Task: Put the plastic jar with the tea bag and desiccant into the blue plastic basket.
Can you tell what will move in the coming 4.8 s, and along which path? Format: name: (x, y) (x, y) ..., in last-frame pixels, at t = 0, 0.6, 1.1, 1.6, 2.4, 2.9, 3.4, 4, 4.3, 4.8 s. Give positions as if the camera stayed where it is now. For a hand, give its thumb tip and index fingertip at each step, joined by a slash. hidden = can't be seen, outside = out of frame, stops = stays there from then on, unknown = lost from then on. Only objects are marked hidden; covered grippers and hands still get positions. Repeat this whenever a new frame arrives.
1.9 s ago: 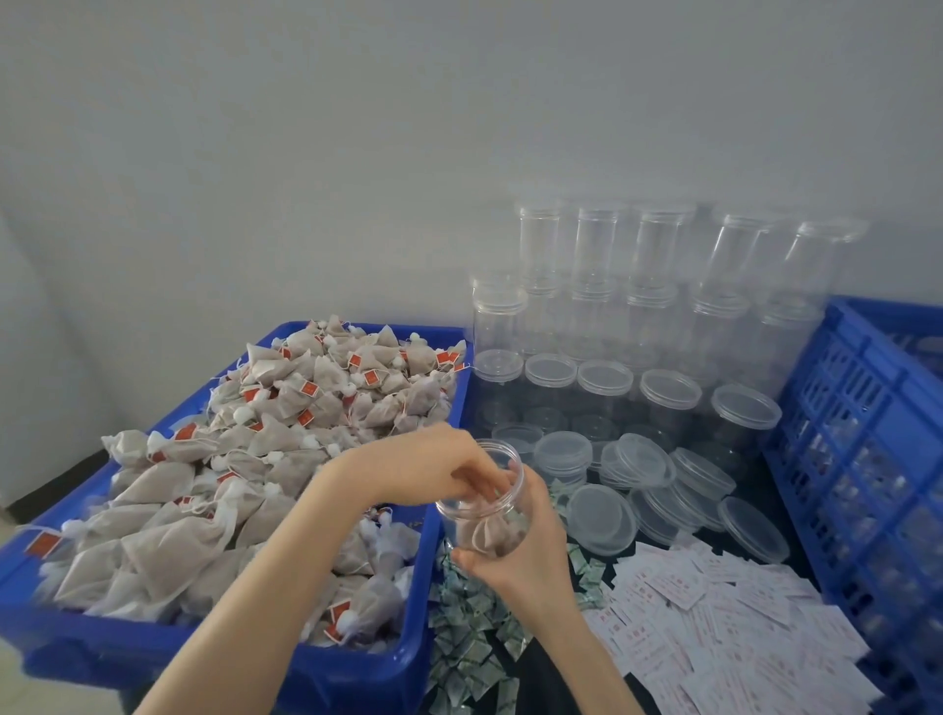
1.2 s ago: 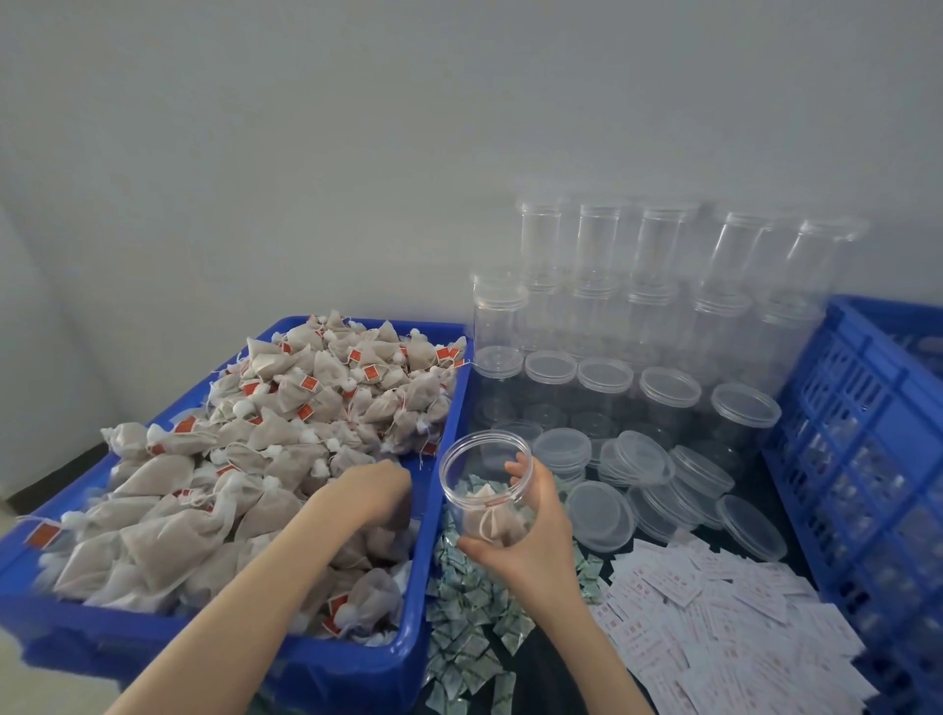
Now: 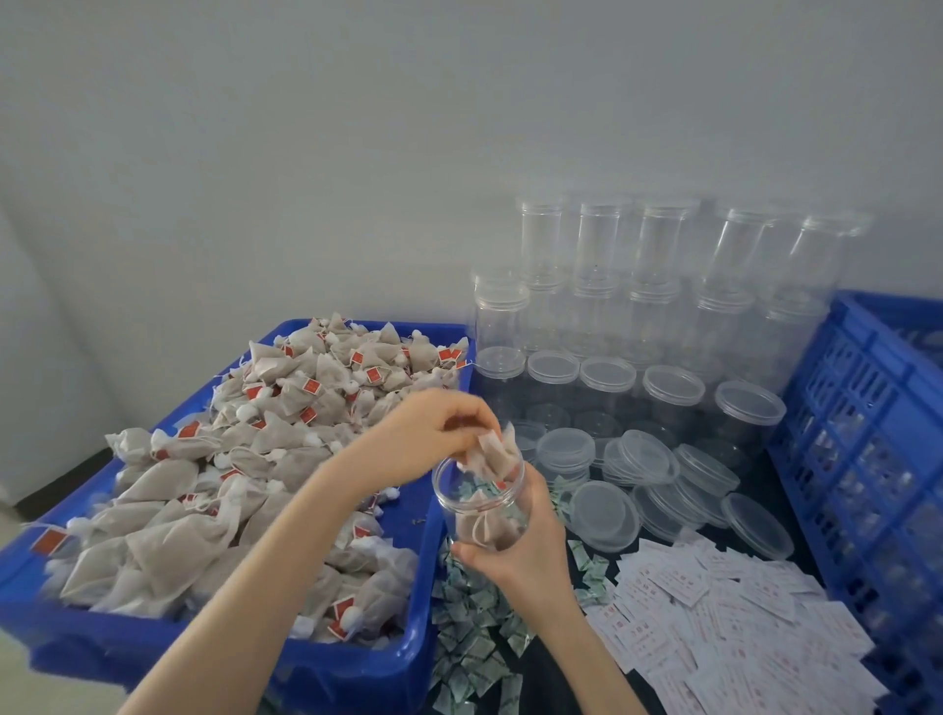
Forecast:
clear plastic jar: (482, 503) (499, 494) (503, 497) (502, 498) (528, 507) (551, 514) (622, 511) (644, 528) stops
tea bag with red tag: (494, 457) (507, 501) (512, 505) (510, 506) hidden hidden hidden hidden hidden hidden
tea bag with red tag: hidden hidden (389, 554) (402, 479) (537, 500) (561, 525) (636, 520) (659, 540) stops
left hand: (486, 433)/(502, 442) (421, 472)/(434, 466) (386, 569)/(407, 546) (391, 448)/(411, 453) (540, 486)/(560, 484) (567, 516)/(572, 525) (549, 475)/(553, 473) (482, 502)/(485, 500) (478, 503)/(482, 499) (641, 469)/(645, 473)
right hand: (446, 555)/(493, 458) (467, 552)/(505, 462) (473, 555)/(508, 472) (465, 558)/(507, 466) (482, 558)/(532, 469) (506, 561)/(557, 472) (578, 563)/(628, 484) (602, 583)/(650, 508) (602, 586)/(653, 512) (600, 590)/(648, 509)

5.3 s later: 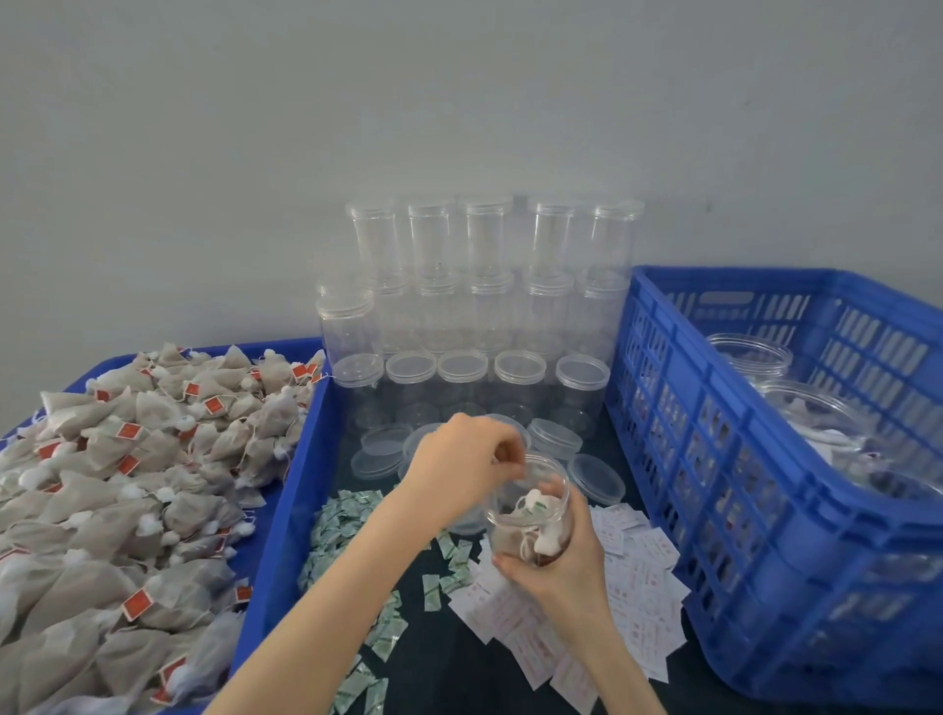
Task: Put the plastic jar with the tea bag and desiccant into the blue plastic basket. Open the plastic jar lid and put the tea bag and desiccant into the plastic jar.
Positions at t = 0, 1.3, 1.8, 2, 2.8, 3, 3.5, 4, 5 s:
clear plastic jar: (529, 512) (592, 507) (590, 506) (580, 491) (577, 368) (630, 287) (744, 210) (719, 307) (709, 322)
tea bag with red tag: (541, 522) (603, 524) (598, 523) (587, 511) hidden hidden hidden hidden hidden
small green desiccant packet: (538, 509) (602, 507) (593, 509) (582, 494) hidden hidden hidden hidden hidden
left hand: (526, 467)/(518, 467) (582, 469)/(583, 464) (582, 491)/(591, 470) (596, 547)/(561, 416) (598, 378)/(539, 296) (645, 275)/(579, 202) (688, 260)/(669, 214) (647, 310)/(662, 288) (601, 333)/(613, 317)
right hand: (488, 571)/(527, 489) (550, 557)/(594, 489) (544, 561)/(592, 480) (530, 546)/(578, 470) (531, 334)/(584, 290) (578, 241)/(619, 242) (706, 171)/(751, 163) (691, 308)/(726, 288) (683, 345)/(707, 297)

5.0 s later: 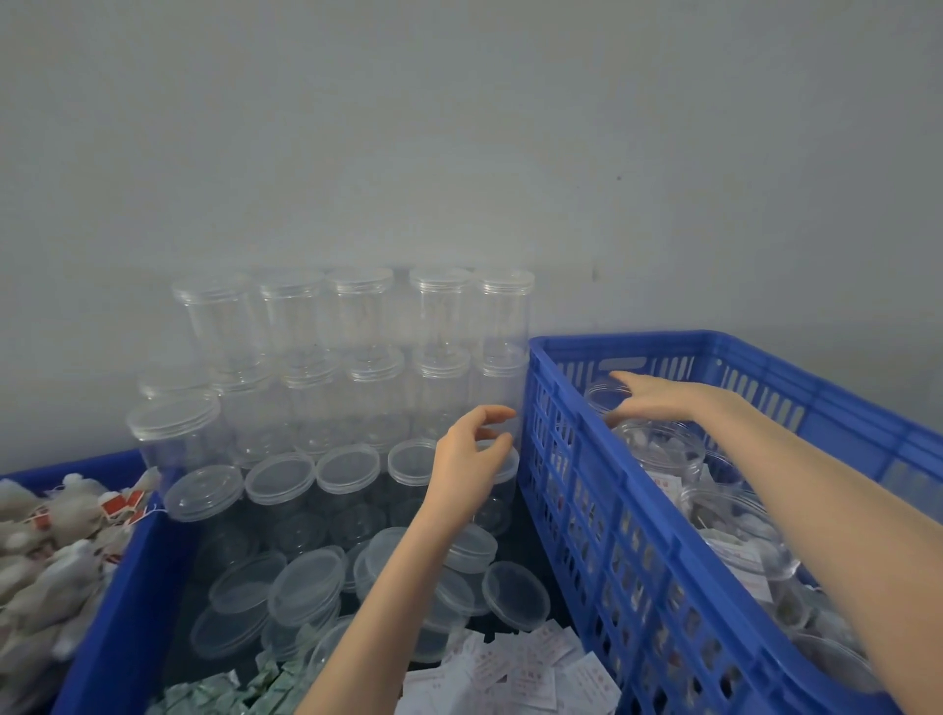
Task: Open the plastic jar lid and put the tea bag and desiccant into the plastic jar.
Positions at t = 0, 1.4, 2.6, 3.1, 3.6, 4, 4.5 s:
clear plastic jar: (187, 450) (187, 450) (179, 444) (153, 428) (350, 486) (368, 550) (377, 579)
translucent round jar lid: (174, 413) (174, 413) (173, 409) (144, 385) (335, 435) (361, 483) (369, 519)
left hand: (504, 432)/(515, 411) (469, 449)/(478, 427) (215, 428)/(86, 416) (192, 405)/(77, 392) (360, 486)/(303, 433) (390, 524)/(367, 432) (409, 564)/(336, 442)
right hand: (591, 428)/(607, 369) (586, 417)/(620, 362) (281, 534)/(278, 514) (284, 511)/(283, 485) (309, 511)/(331, 452) (320, 583)/(362, 475) (322, 638)/(366, 512)

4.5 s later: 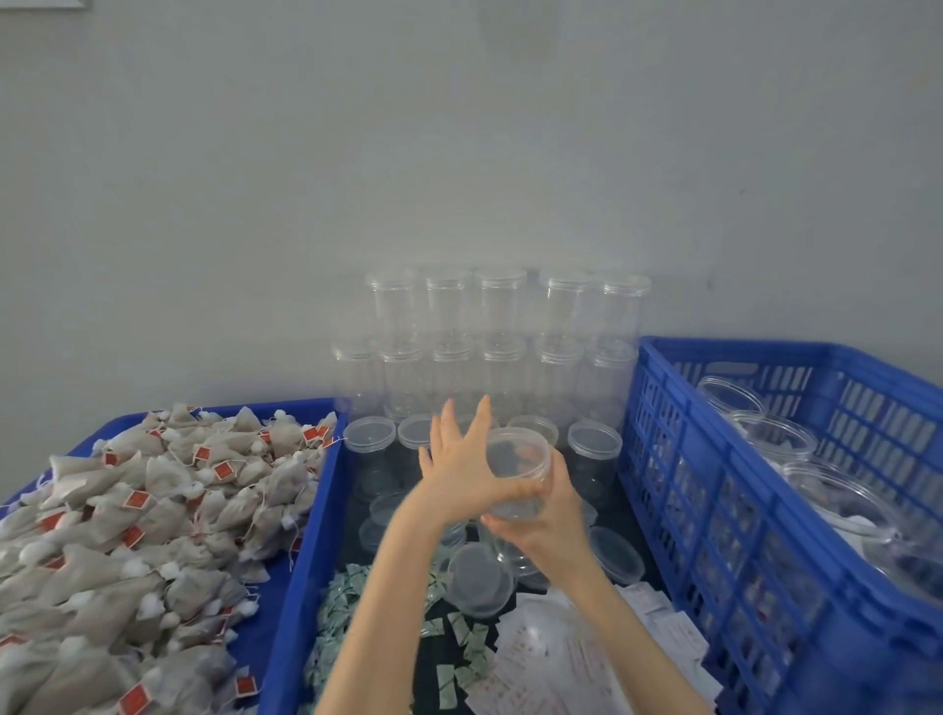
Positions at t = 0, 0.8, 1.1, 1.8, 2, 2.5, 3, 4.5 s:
clear plastic jar: (516, 498) (494, 550) (501, 555) (506, 561) (495, 591) (505, 568) (504, 563) (537, 591)
translucent round jar lid: (514, 453) (501, 497) (504, 509) (512, 510) (503, 523) (511, 517) (505, 520) (467, 490)
left hand: (548, 484)/(492, 394) (540, 516)/(506, 436) (520, 517)/(492, 457) (529, 544)/(460, 452) (485, 547)/(460, 460) (530, 556)/(463, 457) (547, 550)/(467, 465) (495, 491)/(450, 463)
right hand: (477, 530)/(511, 448) (448, 579)/(503, 488) (455, 577)/(511, 499) (461, 579)/(513, 501) (470, 624)/(496, 523) (470, 605)/(515, 507) (468, 591)/(509, 508) (490, 615)/(541, 526)

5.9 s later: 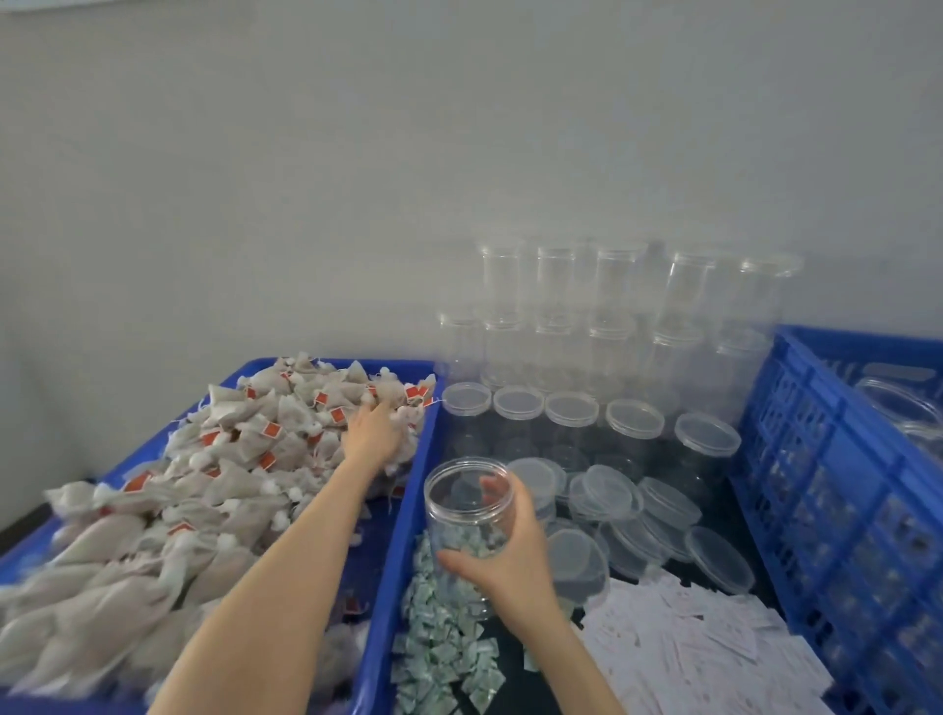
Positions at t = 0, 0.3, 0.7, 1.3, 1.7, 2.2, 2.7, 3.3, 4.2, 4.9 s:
clear plastic jar: (471, 534) (455, 531) (451, 534) (447, 525) (435, 527) (449, 527) (440, 519) (413, 493) (383, 499) (389, 487)
tea bag with red tag: hidden hidden (383, 388) (431, 488) (427, 542) (456, 557) (444, 552) (414, 526) hidden hidden
tea bag with red tag: hidden hidden hidden hidden hidden hidden (308, 506) (363, 399) (384, 493) (400, 499)
left hand: (397, 424)/(391, 399) (408, 444)/(411, 425) (383, 397)/(379, 372) (443, 471)/(454, 462) (431, 504)/(422, 506) (283, 473)/(292, 463) (314, 499)/(320, 495) (344, 408)/(358, 390) (391, 460)/(408, 464) (305, 486)/(307, 475)
right hand: (433, 560)/(479, 476) (417, 558)/(467, 472) (413, 563)/(461, 478) (408, 559)/(456, 473) (400, 569)/(441, 473) (411, 563)/(458, 471) (400, 557)/(451, 469) (376, 524)/(424, 436) (339, 520)/(394, 429) (347, 514)/(408, 429)

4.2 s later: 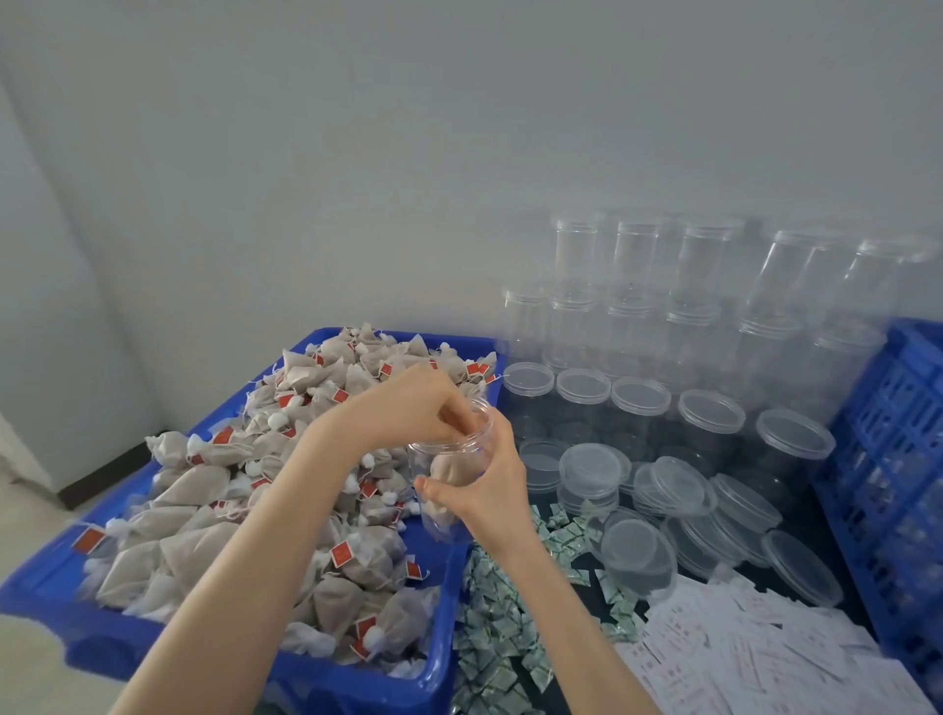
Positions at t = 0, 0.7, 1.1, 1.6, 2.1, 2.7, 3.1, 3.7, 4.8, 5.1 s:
clear plastic jar: (454, 472) (460, 460) (468, 459) (474, 466) (497, 462) (523, 466) (529, 476) (516, 483) (532, 479) (534, 481)
tea bag with red tag: (457, 466) (471, 473) (478, 471) (481, 478) hidden hidden hidden hidden hidden hidden
tea bag with red tag: hidden hidden (376, 424) (476, 423) (498, 446) (524, 453) (533, 460) (520, 469) hidden hidden
tea bag with red tag: hidden hidden hidden hidden hidden hidden hidden (467, 330) (538, 475) (541, 476)
left hand: (464, 434)/(481, 439) (370, 452)/(372, 442) (371, 408)/(377, 406) (481, 391)/(494, 397) (436, 402)/(441, 398) (419, 479)/(424, 448) (412, 461)/(414, 451) (453, 309)/(463, 305) (426, 450)/(427, 431) (443, 445)/(452, 420)
right hand: (412, 488)/(466, 402) (420, 483)/(480, 404) (428, 481)/(485, 403) (431, 484)/(489, 406) (455, 489)/(505, 412) (483, 495)/(538, 421) (489, 501)/(545, 430) (476, 511)/(528, 435) (495, 506)/(545, 440) (499, 508)/(547, 442)

